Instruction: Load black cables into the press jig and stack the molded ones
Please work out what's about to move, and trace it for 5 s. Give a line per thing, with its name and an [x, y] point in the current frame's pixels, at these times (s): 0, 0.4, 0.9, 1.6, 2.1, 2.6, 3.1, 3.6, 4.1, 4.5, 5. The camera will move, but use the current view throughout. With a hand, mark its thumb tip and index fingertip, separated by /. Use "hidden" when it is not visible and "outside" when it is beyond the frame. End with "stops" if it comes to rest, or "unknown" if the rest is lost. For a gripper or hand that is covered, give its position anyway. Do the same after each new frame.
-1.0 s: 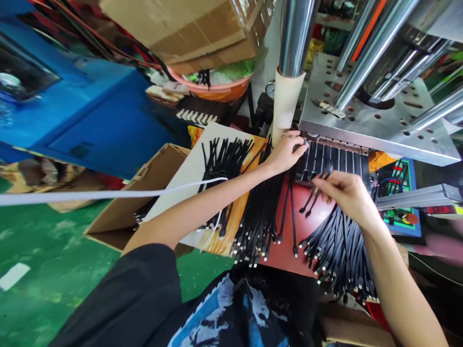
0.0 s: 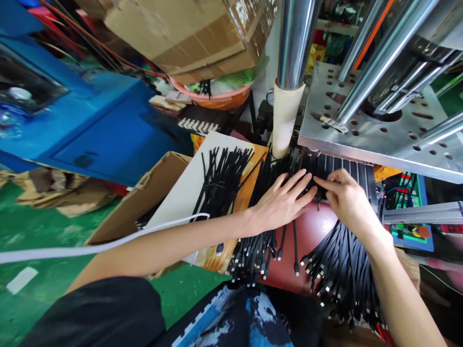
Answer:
pair of black flat cables: [295, 237] [295, 237] [295, 237] [295, 241] [321, 308] [324, 345] [327, 277] [313, 271] [312, 269] [320, 223] [332, 179]
left hand: [305, 207]/[315, 189] [316, 178]/[318, 158] [318, 158]/[313, 155] [285, 320]/[293, 282] [319, 308]/[316, 320] [346, 335]/[346, 342] [310, 292]/[315, 273] [326, 250]/[325, 254] [328, 247]/[322, 246] [321, 173]/[321, 174] [315, 210]/[327, 195]
right hand: [327, 183]/[313, 176] [327, 165]/[320, 151] [324, 152]/[316, 144] [295, 267]/[293, 273] [342, 321]/[336, 321] outside [316, 267]/[315, 280] [314, 268]/[311, 259] [305, 259]/[302, 268] [310, 268]/[321, 288] [325, 169]/[328, 177]

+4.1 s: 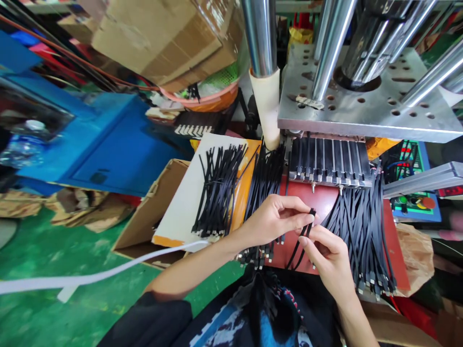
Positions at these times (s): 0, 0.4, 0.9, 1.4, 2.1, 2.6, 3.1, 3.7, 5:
pair of black flat cables: [302, 241] [310, 201] [320, 160] [322, 158] [326, 158] [320, 152] stops
pair of black flat cables: hidden hidden hidden hidden hidden hidden [287, 213] [273, 289] [321, 253]
left hand: [317, 220]/[314, 222] [310, 155]/[310, 157] [308, 192]/[319, 177] [318, 195]/[321, 172] [322, 151]/[320, 139] [296, 197]/[305, 191] [282, 295]/[286, 273] [277, 261]/[287, 254] [330, 239]/[329, 232]
right hand: [301, 237]/[299, 245] [306, 244]/[319, 262] [315, 151]/[320, 159] [319, 148]/[319, 143] [330, 143]/[323, 138] [306, 200]/[309, 198] [295, 250]/[294, 255] [296, 285]/[304, 295] [310, 260]/[300, 258]

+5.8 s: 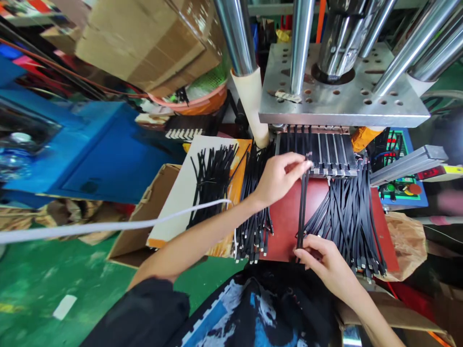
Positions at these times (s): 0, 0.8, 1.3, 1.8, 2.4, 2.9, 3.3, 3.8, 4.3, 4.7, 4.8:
pair of black flat cables: [303, 202] [323, 153] [325, 151] [328, 151] [323, 148] stops
pair of black flat cables: hidden hidden hidden hidden hidden [290, 225] [309, 246] [321, 244] [316, 245] [313, 239] [310, 231]
left hand: [313, 167]/[309, 175] [312, 175]/[320, 170] [329, 188]/[327, 164] [326, 149]/[323, 135] [269, 230]/[272, 215] [295, 250]/[303, 264] [313, 236]/[320, 242] [319, 268]/[321, 257] [325, 228]/[327, 234] [330, 225]/[323, 225] [330, 202]/[324, 207]
right hand: [299, 246]/[307, 262] [321, 142]/[322, 144] [339, 161]/[325, 152] [333, 134]/[326, 131] [278, 233]/[280, 236] [315, 239]/[326, 252] [315, 290]/[320, 311] [319, 242]/[314, 252] [325, 250]/[321, 244] [315, 232]/[315, 239] [308, 231]/[315, 245]

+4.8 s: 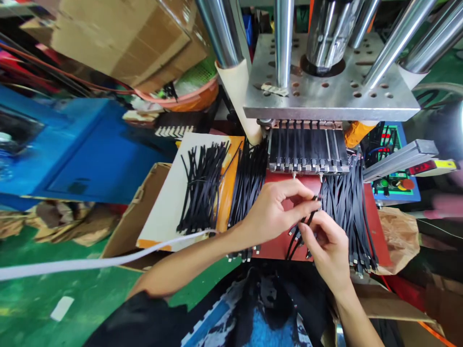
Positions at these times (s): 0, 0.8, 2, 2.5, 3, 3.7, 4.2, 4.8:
pair of black flat cables: [301, 229] [335, 150] [339, 152] [334, 146] [337, 145] [337, 145] hidden hidden
left hand: [319, 201]/[313, 205] [324, 176]/[329, 167] [330, 132]/[325, 133] [301, 222]/[315, 203] [263, 272]/[271, 265] [258, 252]/[260, 260] [258, 250]/[263, 257] [260, 256]/[261, 257]
right hand: [299, 230]/[306, 243] [326, 136]/[336, 147] [340, 126]/[329, 119] [343, 136]/[333, 126] [368, 190]/[362, 161] unknown

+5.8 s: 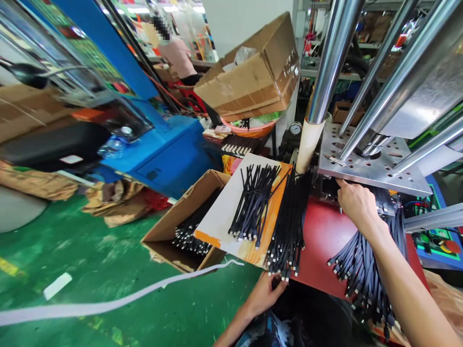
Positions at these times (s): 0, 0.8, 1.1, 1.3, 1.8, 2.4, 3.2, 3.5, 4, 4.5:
left hand: [287, 281]/[287, 282] [289, 278]/[287, 276] [289, 277]/[286, 273] [286, 275]/[284, 272] [286, 277]/[284, 273] [335, 287]/[339, 296] [342, 280]/[345, 252] [345, 283]/[348, 252] [343, 279]/[350, 255] [346, 289]/[351, 261]
right hand: [342, 189]/[338, 181] [342, 189]/[337, 179] [344, 189]/[336, 181] [343, 190]/[337, 180] [340, 190]/[335, 183] [438, 271]/[439, 255] [421, 265]/[415, 259] stops

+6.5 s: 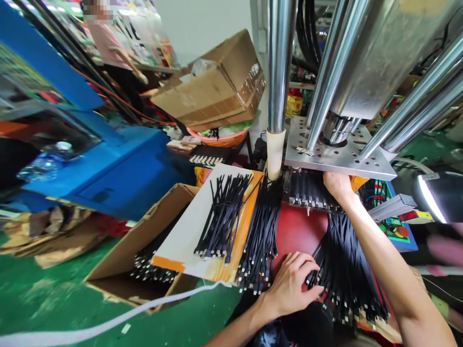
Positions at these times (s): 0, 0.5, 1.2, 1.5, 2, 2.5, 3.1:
bunch of molded black cables: [317, 188] [343, 201] [350, 319] outside [269, 280] hidden hidden
black plastic molding runner: hidden [374, 208] outside hidden hidden hidden hidden
left hand: [321, 290]/[319, 273] [283, 257]/[282, 235] outside outside [250, 329]/[255, 336] [206, 254]/[202, 233] [279, 320]/[288, 288]
right hand: [325, 168]/[322, 164] [376, 221]/[372, 216] outside outside/[380, 345] [276, 262]/[273, 261] [251, 221]/[259, 213] [288, 258]/[289, 259]

